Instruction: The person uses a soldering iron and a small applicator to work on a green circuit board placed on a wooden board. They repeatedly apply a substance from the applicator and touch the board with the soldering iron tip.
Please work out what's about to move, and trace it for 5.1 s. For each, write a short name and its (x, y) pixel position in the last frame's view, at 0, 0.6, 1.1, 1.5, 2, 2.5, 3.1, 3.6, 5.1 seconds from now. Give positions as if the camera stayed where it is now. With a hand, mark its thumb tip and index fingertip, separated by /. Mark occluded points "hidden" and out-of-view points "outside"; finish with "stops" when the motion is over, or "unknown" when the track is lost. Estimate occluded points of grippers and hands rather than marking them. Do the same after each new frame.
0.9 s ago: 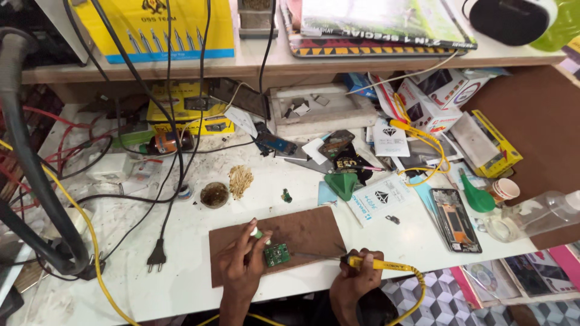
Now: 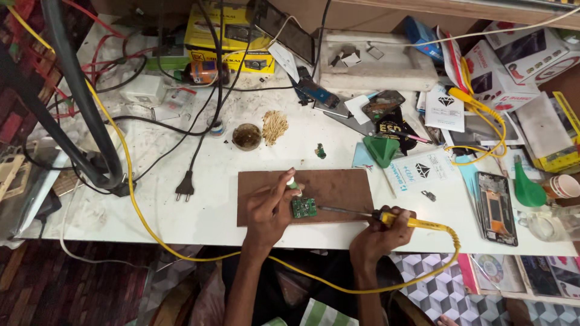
yellow soldering iron: (395, 219) (385, 217) (381, 210) (379, 214) (381, 213) (377, 216) (358, 207) (360, 198) (401, 230)
right hand: (409, 213)/(397, 214) (397, 208)/(386, 213) (392, 206)/(383, 211) (392, 207)/(383, 211) (394, 206)/(385, 210) (389, 208)/(380, 214) (350, 199)/(351, 205) (344, 197)/(345, 197) (407, 221)/(404, 220)

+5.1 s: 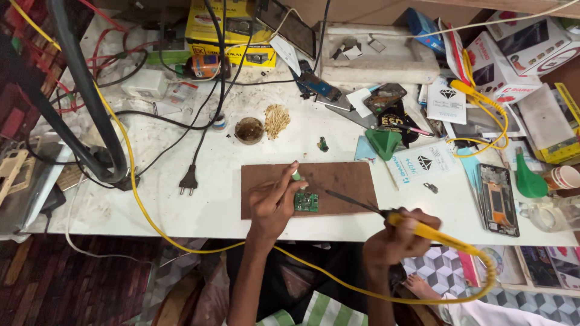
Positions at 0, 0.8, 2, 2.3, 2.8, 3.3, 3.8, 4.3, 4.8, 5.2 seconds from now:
yellow soldering iron: (406, 224) (409, 218) (380, 215) (379, 215) (382, 215) (382, 214) (384, 214) (383, 208) (385, 205) (382, 199)
right hand: (412, 215)/(409, 214) (423, 216)/(410, 213) (386, 208)/(382, 208) (385, 210)/(380, 211) (390, 209)/(385, 212) (393, 208)/(387, 210) (393, 208)/(390, 208) (390, 202)/(384, 205) (395, 198)/(384, 201) (393, 193)/(383, 197)

